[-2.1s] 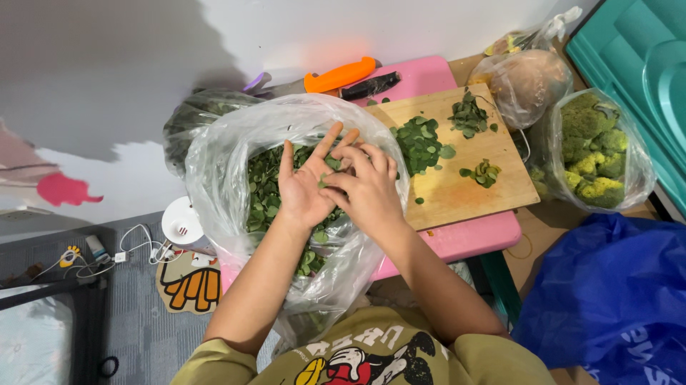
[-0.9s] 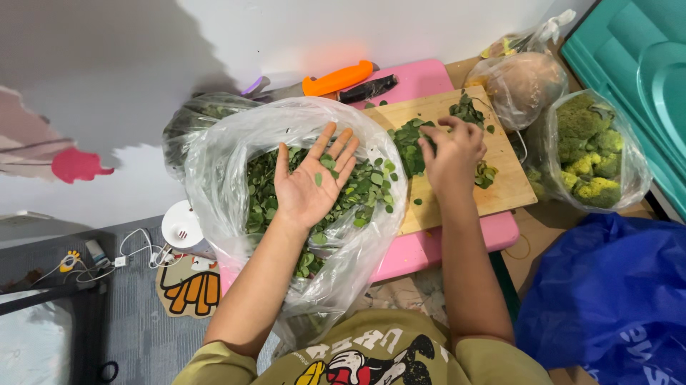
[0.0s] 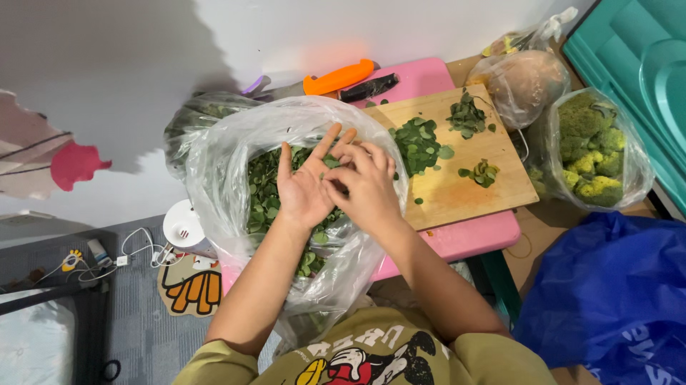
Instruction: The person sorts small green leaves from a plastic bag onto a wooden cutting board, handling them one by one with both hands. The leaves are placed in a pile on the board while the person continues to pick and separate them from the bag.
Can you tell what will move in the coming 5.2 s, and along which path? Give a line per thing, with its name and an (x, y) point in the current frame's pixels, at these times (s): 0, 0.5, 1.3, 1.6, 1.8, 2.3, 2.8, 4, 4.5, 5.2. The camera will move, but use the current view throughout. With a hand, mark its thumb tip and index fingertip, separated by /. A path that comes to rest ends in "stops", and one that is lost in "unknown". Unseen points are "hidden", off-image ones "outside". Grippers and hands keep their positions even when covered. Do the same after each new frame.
light green leaf: (331, 161) (327, 163) (330, 163) (329, 163) (330, 163) (332, 165) (329, 170) (346, 161) (387, 151) (440, 137)
left hand: (281, 142)/(339, 127) (278, 141)/(334, 124) (278, 139)/(337, 122) (279, 140)/(337, 123) (279, 141)/(336, 125) (290, 141)/(341, 127) (317, 162)/(337, 127) (291, 140)/(351, 133) (287, 138)/(348, 132) (284, 139)/(346, 132)
right hand: (328, 188)/(331, 181) (410, 152)/(412, 149) (345, 183)/(347, 174) (338, 184)/(341, 175) (339, 184)/(341, 176) (356, 169)/(359, 163) (406, 143)/(408, 122) (355, 166)/(356, 160) (442, 131)/(444, 129) (450, 141)/(448, 143)

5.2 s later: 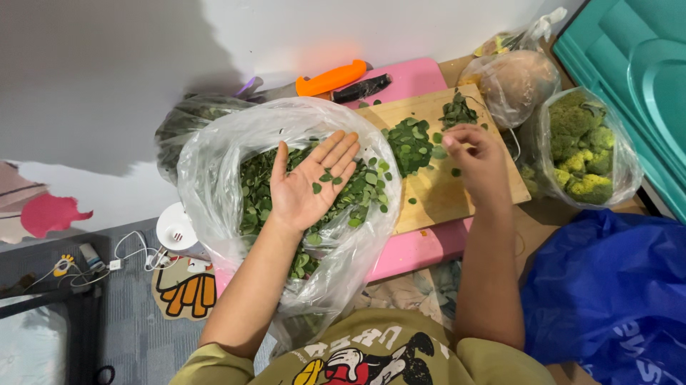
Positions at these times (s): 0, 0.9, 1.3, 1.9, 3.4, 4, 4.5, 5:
left hand: (280, 139)/(342, 132) (280, 140)/(340, 129) (277, 139)/(332, 123) (279, 140)/(340, 127) (279, 140)/(341, 125) (279, 143)/(335, 128) (271, 142)/(328, 125) (274, 140)/(328, 121)
right hand: (446, 141)/(445, 143) (487, 115)/(489, 104) (346, 177)/(344, 168) (348, 172)/(349, 167) (341, 175)/(340, 163) (361, 157)/(363, 150) (474, 128)/(473, 119) (375, 161)/(371, 148)

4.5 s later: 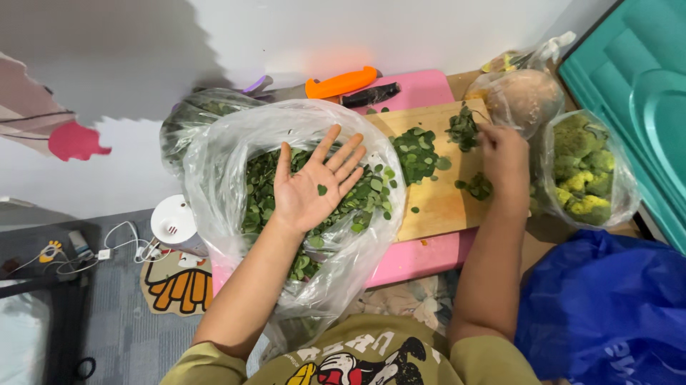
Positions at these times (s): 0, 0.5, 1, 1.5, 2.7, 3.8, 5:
left hand: (283, 140)/(339, 125) (285, 138)/(339, 121) (286, 138)/(342, 122) (248, 144)/(280, 113) (245, 147)/(287, 126) (182, 142)/(196, 100) (299, 140)/(334, 125)
right hand: (481, 134)/(481, 125) (384, 163)/(381, 150) (343, 188)/(340, 179) (436, 142)/(435, 126) (335, 181)/(332, 166) (326, 177)/(319, 168) (353, 194)/(357, 189)

